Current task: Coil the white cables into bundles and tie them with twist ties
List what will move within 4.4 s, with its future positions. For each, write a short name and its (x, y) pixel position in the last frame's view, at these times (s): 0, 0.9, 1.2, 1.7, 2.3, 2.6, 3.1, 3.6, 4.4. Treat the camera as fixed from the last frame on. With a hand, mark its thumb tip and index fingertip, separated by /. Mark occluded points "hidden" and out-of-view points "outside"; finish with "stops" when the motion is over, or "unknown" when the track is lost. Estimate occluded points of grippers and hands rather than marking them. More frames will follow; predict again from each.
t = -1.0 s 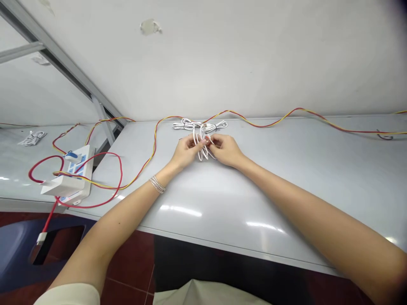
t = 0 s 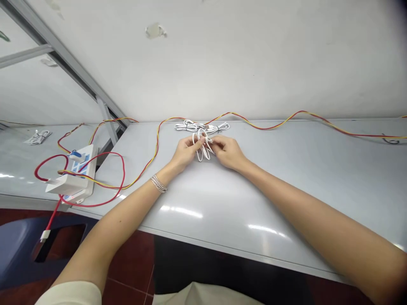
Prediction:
white cable: (203, 145) (204, 145) (203, 146) (203, 146) (203, 145) (204, 145) (205, 145) (207, 144) (214, 142)
left hand: (209, 138)/(205, 145) (211, 141)/(207, 143) (208, 140)/(206, 141) (208, 138)/(206, 140) (210, 143)/(205, 138) (209, 141)/(205, 136) (210, 145)/(207, 133) (213, 150)/(200, 121) (216, 150)/(210, 134)
right hand: (212, 145)/(207, 151) (211, 148)/(203, 150) (211, 146)/(203, 145) (209, 145)/(205, 142) (208, 145)/(203, 143) (210, 144)/(205, 141) (212, 145)/(202, 145) (199, 163)/(198, 140) (213, 151)/(208, 143)

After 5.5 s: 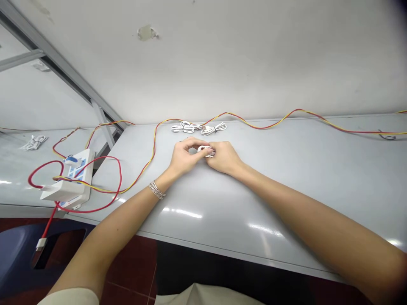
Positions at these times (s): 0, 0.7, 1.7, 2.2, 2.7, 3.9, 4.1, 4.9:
white cable: (206, 151) (205, 148) (208, 150) (209, 151) (211, 150) (207, 143) (205, 143) (195, 140)
left hand: (212, 150)/(209, 146) (208, 146)/(205, 142) (206, 145)/(207, 143) (208, 147)/(208, 145) (209, 144)/(210, 143) (211, 148)/(210, 140) (215, 150)/(214, 154) unknown
right hand: (207, 155)/(203, 153) (198, 155)/(203, 146) (202, 154)/(205, 158) unknown

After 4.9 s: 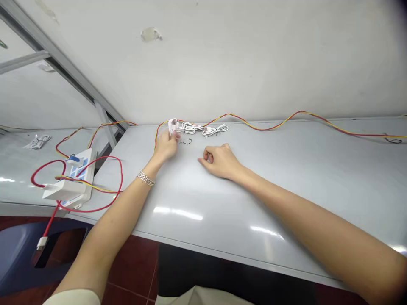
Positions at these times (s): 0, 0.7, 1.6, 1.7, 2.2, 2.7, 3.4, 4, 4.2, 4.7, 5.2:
white cable: (196, 141) (188, 140) (194, 133) (196, 134) (200, 142) (199, 152) (204, 148) (205, 143) (207, 143) (208, 140) (209, 140)
black twist tie: (186, 142) hidden (204, 146) (205, 144) (206, 142) (208, 139) (200, 139) (200, 138) (203, 137) (205, 140) hidden
right hand: (200, 159)/(206, 160) (204, 154)/(201, 144) (202, 151)/(200, 156) (203, 149)/(201, 153) (202, 152)/(197, 154) (205, 154)/(201, 159) (196, 156)/(201, 156) (199, 146)/(197, 157) (199, 146)/(198, 158) (201, 143)/(205, 155) (203, 143)/(210, 154)

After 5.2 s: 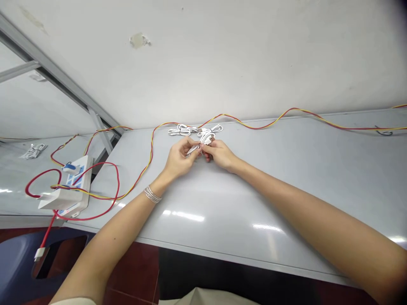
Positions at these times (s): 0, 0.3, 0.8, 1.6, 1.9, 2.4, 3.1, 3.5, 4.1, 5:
white cable: (203, 141) (202, 142) (200, 142) (200, 143) (199, 144) (200, 143) (201, 148) (200, 145) (196, 153) (196, 150)
left hand: (203, 149)/(199, 147) (199, 148)/(198, 147) (199, 148)/(196, 147) (196, 151)/(196, 151) (196, 153)/(196, 148) (198, 151)/(197, 147) (195, 150)/(202, 141) (198, 149)/(199, 145) (196, 144)/(200, 142) (200, 145)/(197, 136)

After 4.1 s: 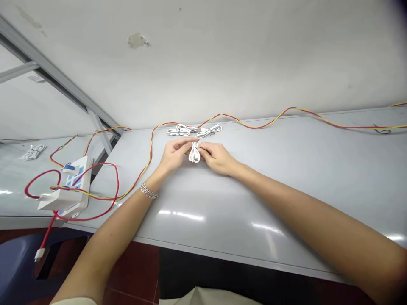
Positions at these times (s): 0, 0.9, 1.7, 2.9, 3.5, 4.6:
left hand: (195, 144)/(199, 142) (199, 145)/(196, 136) (201, 146)/(195, 150) (201, 148)/(196, 151) (203, 149)/(198, 147) (201, 148)/(205, 150)
right hand: (199, 149)/(202, 159) (200, 147)/(203, 156) (200, 147)/(204, 157) (200, 145)/(204, 154) (199, 148)/(202, 157) (193, 150)/(211, 152)

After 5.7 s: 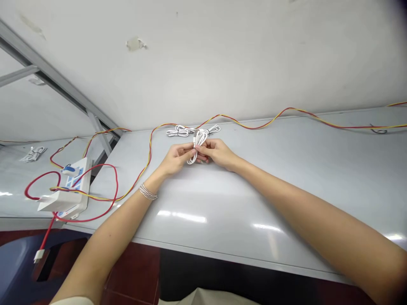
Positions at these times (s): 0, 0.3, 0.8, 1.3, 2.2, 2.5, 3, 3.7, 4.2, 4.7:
left hand: (201, 152)/(206, 150) (200, 150)/(206, 151) (201, 147)/(202, 155) (200, 149)/(200, 159) (201, 152)/(204, 156) (202, 153)/(205, 157) (204, 156)/(205, 160) (204, 157)/(204, 160) (203, 154)/(205, 157) (201, 148)/(202, 156)

